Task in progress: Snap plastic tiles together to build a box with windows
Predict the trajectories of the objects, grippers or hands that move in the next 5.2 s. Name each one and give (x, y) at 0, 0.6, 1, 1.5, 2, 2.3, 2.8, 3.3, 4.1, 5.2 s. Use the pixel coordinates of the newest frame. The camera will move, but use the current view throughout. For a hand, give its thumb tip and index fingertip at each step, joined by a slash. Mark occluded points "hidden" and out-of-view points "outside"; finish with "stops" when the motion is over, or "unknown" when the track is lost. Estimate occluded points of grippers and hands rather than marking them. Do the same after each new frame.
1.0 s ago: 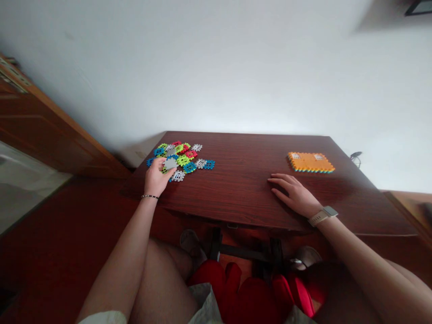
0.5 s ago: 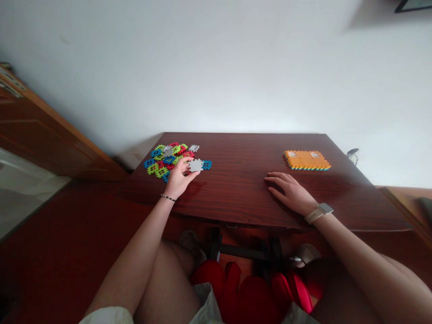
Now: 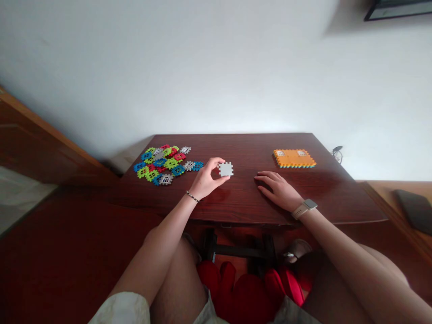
gray square plastic tile: (226, 169) (255, 180) (257, 179) (255, 182) (256, 184) stops
gray square plastic tile: (159, 155) (159, 155) (159, 155) (159, 155) (159, 155) (159, 155) (159, 155) (161, 158) (164, 162) (190, 154)
left hand: (228, 178)/(224, 163) (255, 189)/(255, 175) (256, 187)/(255, 174) (254, 192)/(254, 177) (249, 192)/(251, 183) (244, 189)/(245, 183) (204, 161)/(204, 158) (170, 160)/(165, 154) (168, 163)/(165, 160) (188, 160)/(184, 152)
right hand: (260, 186)/(254, 179) (263, 185)/(260, 180) (264, 183)/(262, 183) (263, 185)/(261, 186) (263, 185)/(262, 187) (263, 185)/(261, 186) (263, 185)/(259, 182) stops

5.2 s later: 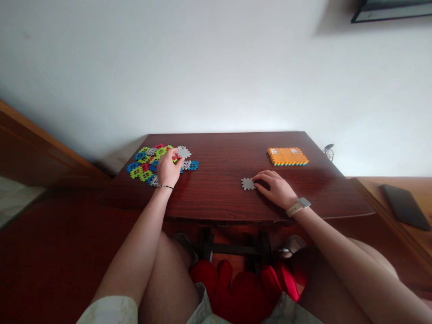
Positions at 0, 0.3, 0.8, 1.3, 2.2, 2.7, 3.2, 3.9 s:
gray square plastic tile: (184, 153) (205, 155) (235, 164) (248, 170) stops
left hand: (182, 159)/(179, 151) (201, 161)/(200, 153) (228, 170)/(231, 162) (240, 176)/(245, 169) (240, 182)/(243, 175) (242, 194)/(245, 181) stops
right hand: (256, 184)/(253, 182) (256, 184)/(252, 182) (256, 185)/(252, 183) (255, 186)/(251, 184) (251, 192)/(247, 179) stops

